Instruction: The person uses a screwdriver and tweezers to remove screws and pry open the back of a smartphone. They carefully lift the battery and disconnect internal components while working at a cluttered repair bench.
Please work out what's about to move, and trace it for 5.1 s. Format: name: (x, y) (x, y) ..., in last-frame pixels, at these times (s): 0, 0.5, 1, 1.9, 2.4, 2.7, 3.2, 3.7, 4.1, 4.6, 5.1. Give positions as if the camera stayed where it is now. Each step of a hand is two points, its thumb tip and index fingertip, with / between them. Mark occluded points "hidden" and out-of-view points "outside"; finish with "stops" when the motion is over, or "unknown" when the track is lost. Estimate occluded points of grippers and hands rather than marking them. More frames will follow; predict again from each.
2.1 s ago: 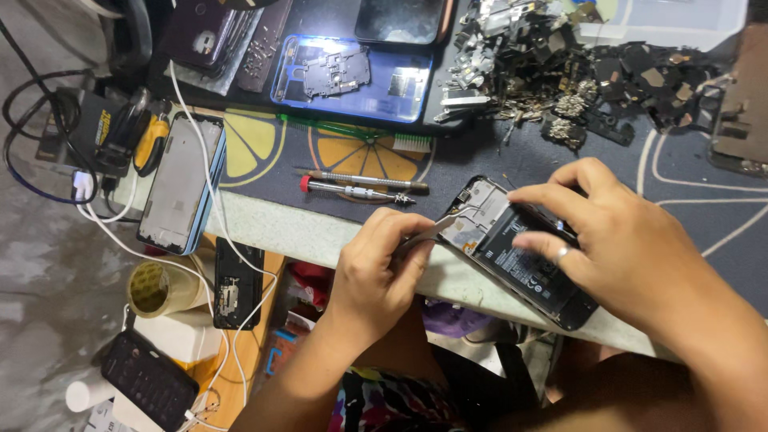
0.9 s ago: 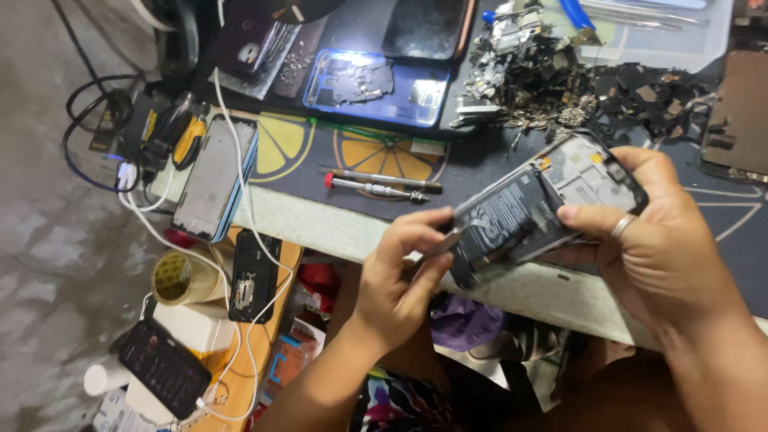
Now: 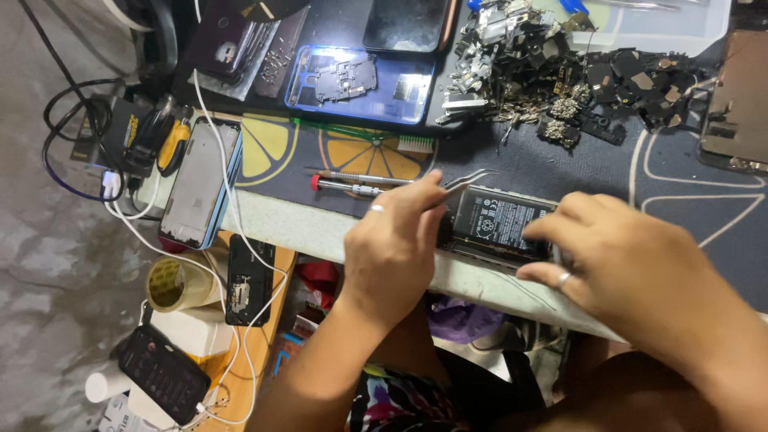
opened smartphone with exposed battery: (518, 228) (503, 228) (496, 223) (503, 227) (504, 231) (503, 234) (500, 233) (493, 228) (501, 228) (513, 220) (518, 229)
curved metal tweezers: (446, 190) (405, 222) (399, 226) (412, 254) (400, 253) (396, 260) (390, 256) (400, 242) (396, 212) (399, 207) (402, 210)
left hand: (438, 204)/(434, 187) (399, 230)/(388, 219) (397, 232)/(383, 220) (399, 266)/(405, 254) (389, 274)/(402, 251) (392, 282)/(401, 262) (383, 267)/(383, 259) (426, 226)/(420, 221) (418, 220)/(413, 222) (424, 219)/(419, 218) (428, 222)/(421, 223)
right hand: (525, 275)/(537, 234) (523, 269)/(525, 250) (499, 223)/(500, 224) (504, 217)/(483, 224) (509, 208)/(491, 220) (510, 218)/(490, 231) (510, 211)/(500, 233) (485, 232)/(465, 222) (500, 234)/(492, 208) (470, 257)/(452, 239) (450, 257)/(455, 236)

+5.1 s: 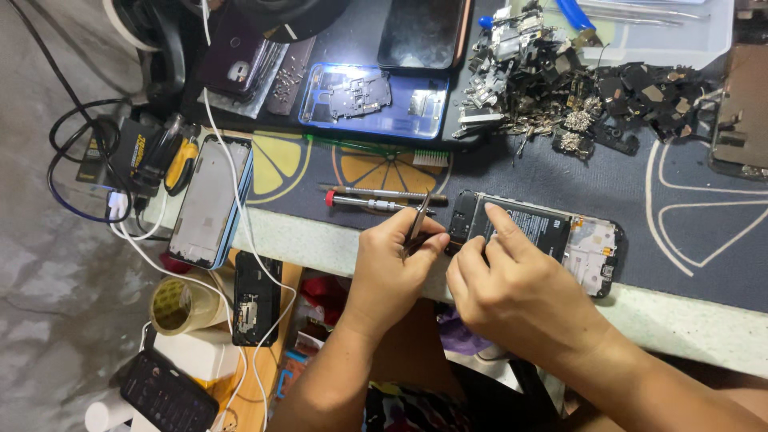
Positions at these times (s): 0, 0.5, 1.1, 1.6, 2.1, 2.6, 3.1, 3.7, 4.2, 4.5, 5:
opened smartphone with exposed battery: (536, 240) (534, 242) (529, 243) (530, 244) (521, 243) (523, 239) (523, 236) (532, 244) (534, 243) (534, 241) (534, 249)
curved metal tweezers: (418, 223) (416, 225) (417, 224) (418, 223) (414, 222) (416, 222) (416, 225) (418, 228) (419, 228) (420, 232) (342, 188)
left hand: (445, 235)/(437, 236) (443, 236)/(435, 234) (439, 240)/(432, 232) (441, 240)/(434, 232) (438, 236)/(431, 231) (441, 233)/(435, 231) (441, 234)/(433, 234) (443, 237)/(435, 237) (445, 236)/(436, 237) (453, 236)/(442, 236) (345, 202)/(355, 167)
right hand: (470, 270)/(474, 249) (458, 266)/(467, 256) (468, 269)/(469, 257) (476, 267)/(476, 258) (517, 248)/(521, 232) (520, 283)/(527, 194) (521, 287)/(524, 182) (566, 232)/(550, 191) (567, 226)/(550, 190) (560, 223)/(551, 187) (573, 222)/(553, 193)

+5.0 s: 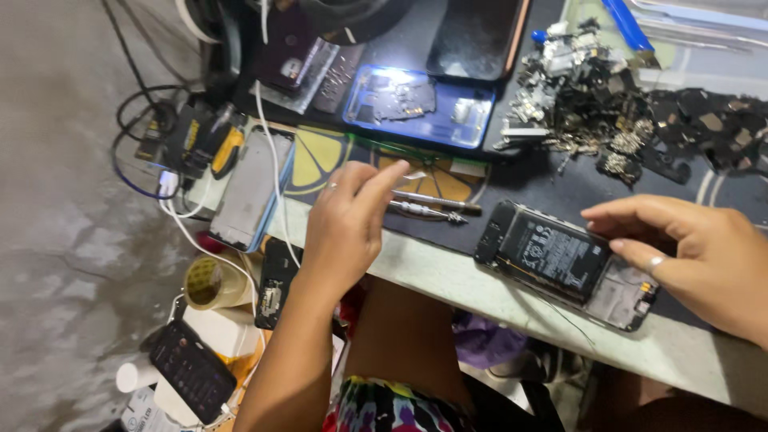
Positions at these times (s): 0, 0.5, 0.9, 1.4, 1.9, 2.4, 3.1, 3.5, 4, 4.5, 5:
knurled metal screwdriver with brown ends: (422, 199) (422, 199) (422, 199) (425, 199) (395, 208) (441, 245) (441, 267) (441, 260) (446, 259) (474, 343) (480, 315)
left hand: (387, 193)/(403, 161) (386, 213)/(401, 194) (330, 193)/(334, 179) (404, 202)/(406, 199) (429, 219)/(437, 209) (468, 258)/(452, 230) (470, 275)/(452, 255) (467, 268)/(447, 246) (477, 267)/(458, 242) (507, 341)/(487, 335) (519, 311)/(516, 306)
right hand: (611, 243)/(593, 212) (619, 245)/(595, 218) (616, 239)/(595, 219) (603, 250)/(588, 226) (604, 256)/(579, 224) (562, 289)/(571, 261) (564, 272)/(569, 249) stops

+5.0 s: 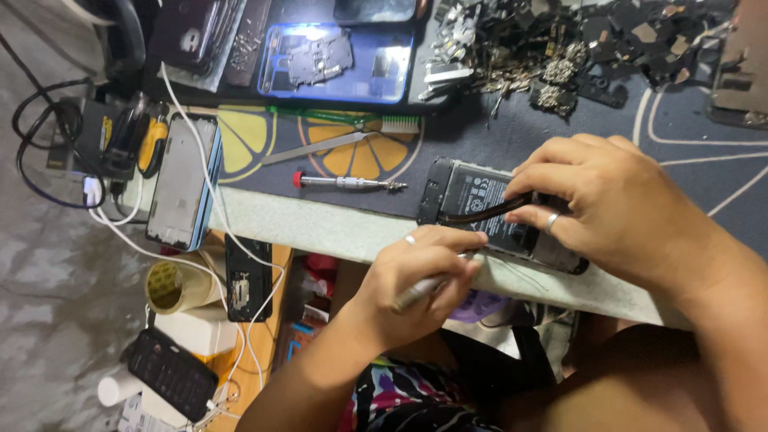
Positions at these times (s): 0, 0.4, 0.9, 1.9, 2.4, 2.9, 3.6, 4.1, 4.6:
opened smartphone with exposed battery: (504, 216) (504, 214) (502, 209) (493, 210) (498, 217) (525, 202) (528, 202) stops
knurled metal screwdriver with brown ends: (434, 282) (429, 319) (476, 209) (340, 155) stops
left hand: (468, 272)/(457, 269) (459, 279)/(446, 288) (475, 233)/(476, 202) (299, 180)/(303, 150) (247, 197)/(244, 184) (380, 126)/(387, 117) outside outside outside
right hand: (508, 224)/(516, 198) (509, 223)/(517, 194) (510, 245)/(509, 191) (511, 247)/(508, 202) (523, 260)/(510, 208) (514, 260)/(503, 213) (500, 243)/(503, 207) stops

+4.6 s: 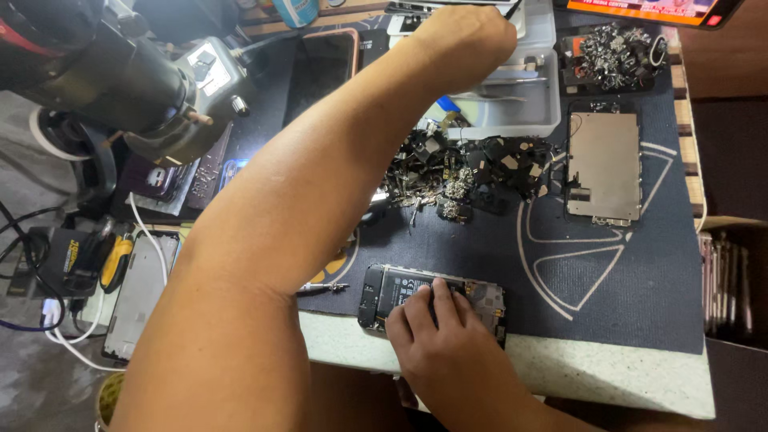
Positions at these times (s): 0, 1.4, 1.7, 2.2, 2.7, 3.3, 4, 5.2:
opened smartphone with exposed battery: (433, 304) (435, 309) (427, 316) (412, 332) (401, 319) (399, 313) stops
flat metal pry tool: (514, 10) (530, 42) (430, 187) (317, 348) (289, 374) (314, 370) (359, 321) (355, 344)
left hand: (484, 48)/(490, 48) outside/(517, 7) (373, 168)/(366, 137) (310, 363)/(294, 344) (318, 359)/(300, 354) (345, 356)/(331, 354) (359, 338)/(357, 326) (355, 352)/(358, 346)
right hand: (408, 335)/(410, 308) (406, 352)/(411, 321) (409, 328)/(429, 298) (412, 330)/(407, 336) (399, 354)/(392, 319) (400, 318)/(397, 296) (400, 318)/(400, 296) (406, 350)/(396, 301)

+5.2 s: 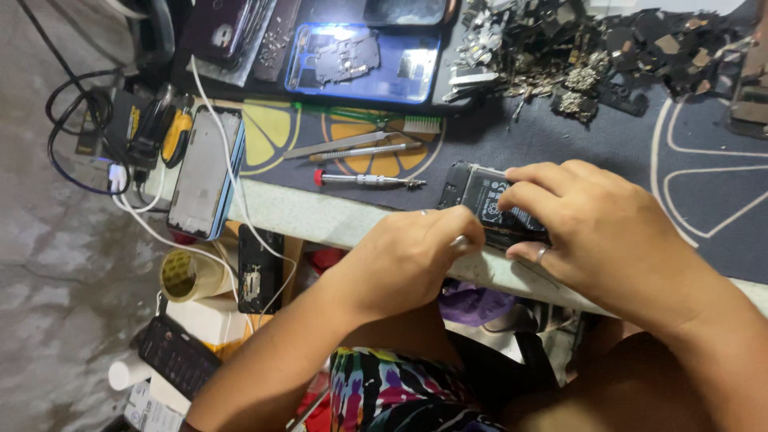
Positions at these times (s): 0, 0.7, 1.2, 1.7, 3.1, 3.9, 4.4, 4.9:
flat metal pry tool: (461, 242) (453, 325) (387, 224) (425, 224) (419, 152) (455, 162) (409, 145) (411, 205)
left hand: (458, 252)/(466, 244) (468, 288)/(466, 289) (424, 214)/(412, 208) (454, 208)/(444, 203) (454, 156)/(435, 148) (475, 167)/(464, 157) (445, 156)/(430, 149) (450, 176)/(443, 170)
right hand: (512, 259)/(509, 204) (510, 258)/(506, 204) (506, 254)/(503, 200) (509, 256)/(505, 199) (508, 257)/(508, 195) (508, 255)/(507, 197) (507, 259)/(509, 183) (513, 257)/(513, 177)

